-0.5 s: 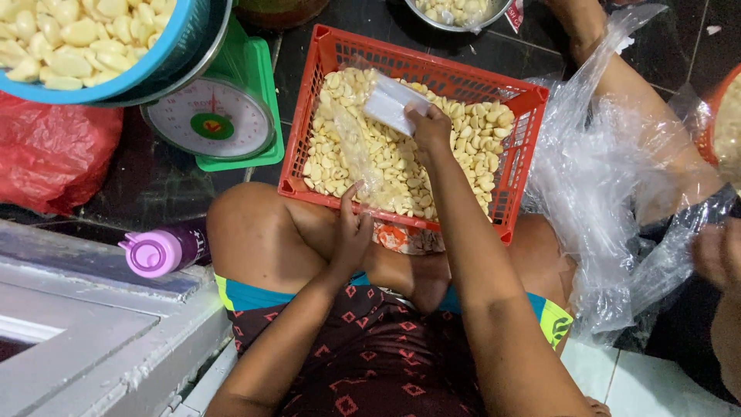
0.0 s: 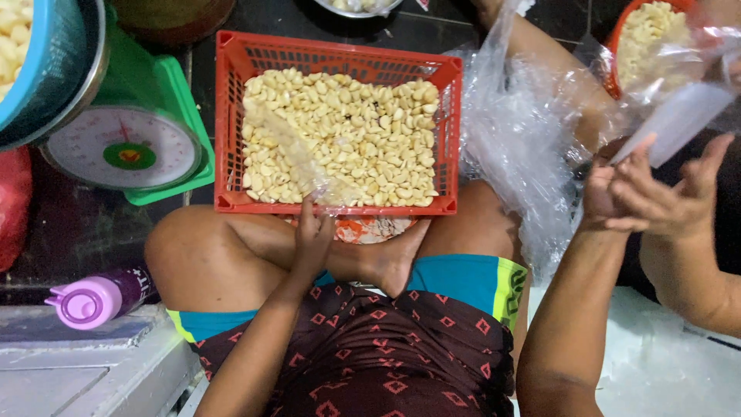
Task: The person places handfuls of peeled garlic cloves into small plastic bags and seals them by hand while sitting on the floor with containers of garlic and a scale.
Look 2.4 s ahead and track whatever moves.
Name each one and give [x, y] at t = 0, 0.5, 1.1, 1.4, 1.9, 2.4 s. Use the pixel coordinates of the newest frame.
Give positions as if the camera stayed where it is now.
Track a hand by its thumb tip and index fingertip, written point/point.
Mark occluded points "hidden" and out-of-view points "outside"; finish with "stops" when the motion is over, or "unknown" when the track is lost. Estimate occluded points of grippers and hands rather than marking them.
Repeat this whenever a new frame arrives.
small clear plastic bag: [296, 156] [289, 163] stops
white plastic scoop: [678, 120] [687, 107] [702, 84] [713, 67] hidden hidden
left hand: [326, 220]/[319, 194] [326, 221]/[323, 214] [325, 225]/[325, 216] [330, 224]/[325, 207] [336, 221]/[340, 221] [331, 219]/[323, 202]
right hand: [636, 157]/[635, 138] [693, 188]/[696, 179] [676, 176]/[668, 174] [383, 233]/[372, 226] [336, 216]/[336, 210] [354, 198]/[342, 193]

